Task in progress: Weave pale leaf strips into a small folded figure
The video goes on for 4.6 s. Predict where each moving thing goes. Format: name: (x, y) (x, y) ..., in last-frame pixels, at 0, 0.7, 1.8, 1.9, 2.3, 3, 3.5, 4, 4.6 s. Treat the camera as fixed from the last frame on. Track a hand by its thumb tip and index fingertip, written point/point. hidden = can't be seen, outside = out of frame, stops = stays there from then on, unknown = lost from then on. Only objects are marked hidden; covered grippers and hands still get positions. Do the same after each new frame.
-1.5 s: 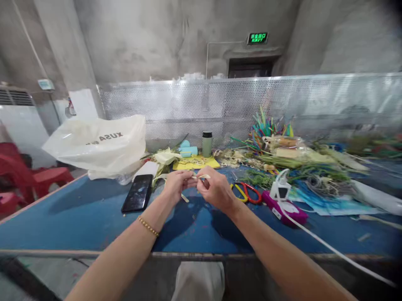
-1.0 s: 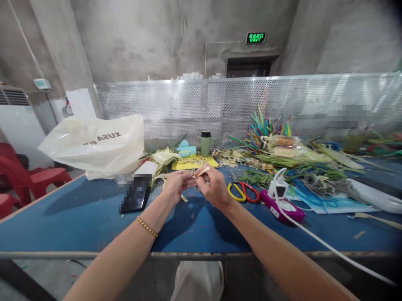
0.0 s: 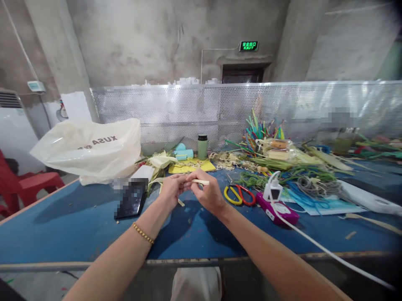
pale woven leaf strips: (193, 181) (190, 182) (189, 188) (188, 188) (182, 192) (186, 187) (187, 186) (192, 178) (195, 179)
right hand: (195, 183)/(189, 183) (194, 184)/(190, 183) (192, 186)/(186, 187) (192, 187)/(186, 188) (187, 191)/(188, 196) (185, 194)/(187, 197) (190, 185)/(191, 191) (194, 177)/(193, 180) (197, 173)/(198, 177)

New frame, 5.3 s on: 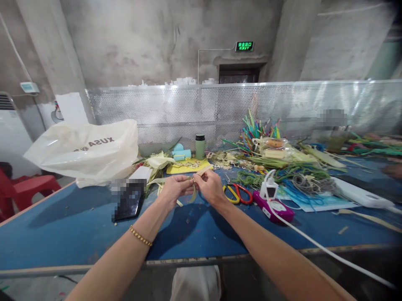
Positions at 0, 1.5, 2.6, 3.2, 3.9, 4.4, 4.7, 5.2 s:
left hand: (197, 181)/(193, 182) (190, 181)/(187, 180) (192, 178)/(189, 176) (192, 179)/(189, 177) (189, 179)/(185, 177) (192, 182)/(190, 181) stops
right hand: (195, 175)/(197, 178) (195, 186)/(194, 186) (192, 183)/(192, 186) (195, 188)/(194, 187) (192, 182)/(189, 181) (191, 178)/(195, 182) stops

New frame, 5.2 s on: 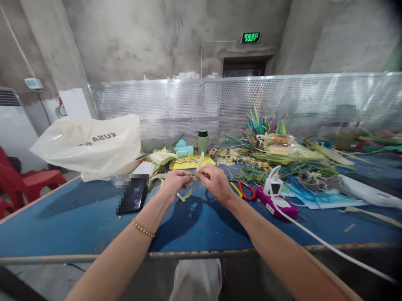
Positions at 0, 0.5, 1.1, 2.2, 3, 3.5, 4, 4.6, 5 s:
left hand: (194, 179)/(194, 178) (193, 181)/(193, 182) (196, 179)/(195, 180) (194, 181)/(190, 183) (190, 180)/(187, 182) (188, 179)/(184, 182) (191, 182)/(186, 184) stops
right hand: (197, 175)/(197, 178) (196, 176)/(198, 178) (197, 176)/(202, 179) (199, 179)/(196, 180) (200, 180)/(208, 182) (204, 176)/(200, 177) (205, 166)/(200, 167) (208, 159)/(204, 162) (207, 163)/(203, 162)

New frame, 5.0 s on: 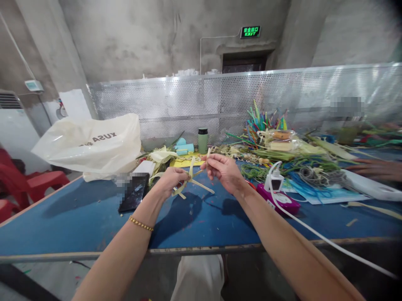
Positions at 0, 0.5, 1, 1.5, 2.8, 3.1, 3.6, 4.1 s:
left hand: (191, 179)/(187, 182) (190, 173)/(187, 174) (197, 178)/(191, 179) (198, 180)/(191, 182) (198, 180)/(193, 181) (196, 179)/(191, 179) (199, 182)/(193, 181) (197, 184)/(194, 184)
right hand: (207, 160)/(202, 160) (216, 153)/(215, 153) (213, 153)/(212, 156) (198, 172)/(201, 177) (197, 175)/(200, 179) (198, 173)/(199, 176) (196, 176)/(198, 174) (191, 177)/(193, 178)

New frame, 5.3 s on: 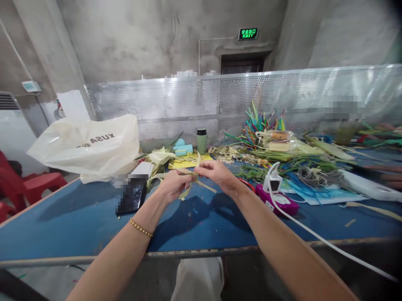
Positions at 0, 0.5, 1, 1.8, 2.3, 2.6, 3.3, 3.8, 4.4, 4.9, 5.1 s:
pale woven leaf strips: (195, 176) (193, 177) (194, 179) (193, 184) (196, 179) (196, 177) (194, 176) (195, 177) (196, 182) stops
left hand: (199, 179)/(196, 176) (196, 179)/(188, 180) (197, 181)/(192, 181) (196, 188)/(194, 190) (198, 183)/(196, 182) (199, 180)/(196, 178) (199, 180)/(194, 180) (196, 175)/(194, 179) (199, 181)/(197, 183) (204, 182)/(197, 186) (204, 181)/(196, 187)
right hand: (195, 169)/(199, 176) (197, 169)/(196, 171) (198, 174)/(199, 179) (189, 177)/(192, 180) (204, 154)/(204, 159) (195, 170)/(201, 175) (193, 172)/(199, 176) (195, 173)/(201, 176) (193, 170)/(195, 171) (192, 170)/(194, 175) (192, 170)/(193, 174)

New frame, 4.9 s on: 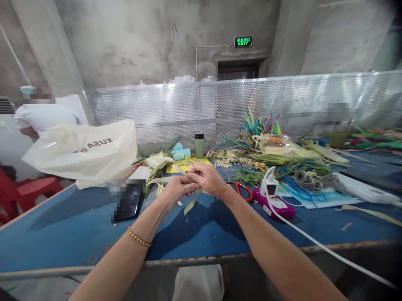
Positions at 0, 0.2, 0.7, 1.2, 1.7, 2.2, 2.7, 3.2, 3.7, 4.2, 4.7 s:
pale woven leaf strips: (197, 189) (195, 189) (197, 186) (195, 181) (196, 181) (195, 182) (189, 178) stops
left hand: (202, 186)/(195, 190) (202, 186)/(194, 191) (200, 185)/(193, 191) (198, 181)/(195, 186) (199, 181)/(199, 181) (200, 183)/(197, 188) (193, 177)/(191, 185) (194, 182)/(190, 185) (190, 176)/(189, 180) (190, 174)/(189, 178) (192, 176)/(189, 182)
right hand: (190, 175)/(192, 179) (189, 175)/(191, 179) (199, 162)/(198, 164) (193, 175)/(196, 178) (196, 173)/(198, 176) (197, 172)/(197, 174) (195, 182)/(194, 186) (197, 181)/(196, 184) (200, 170)/(200, 171) (190, 182)/(191, 188) (190, 181)/(189, 187)

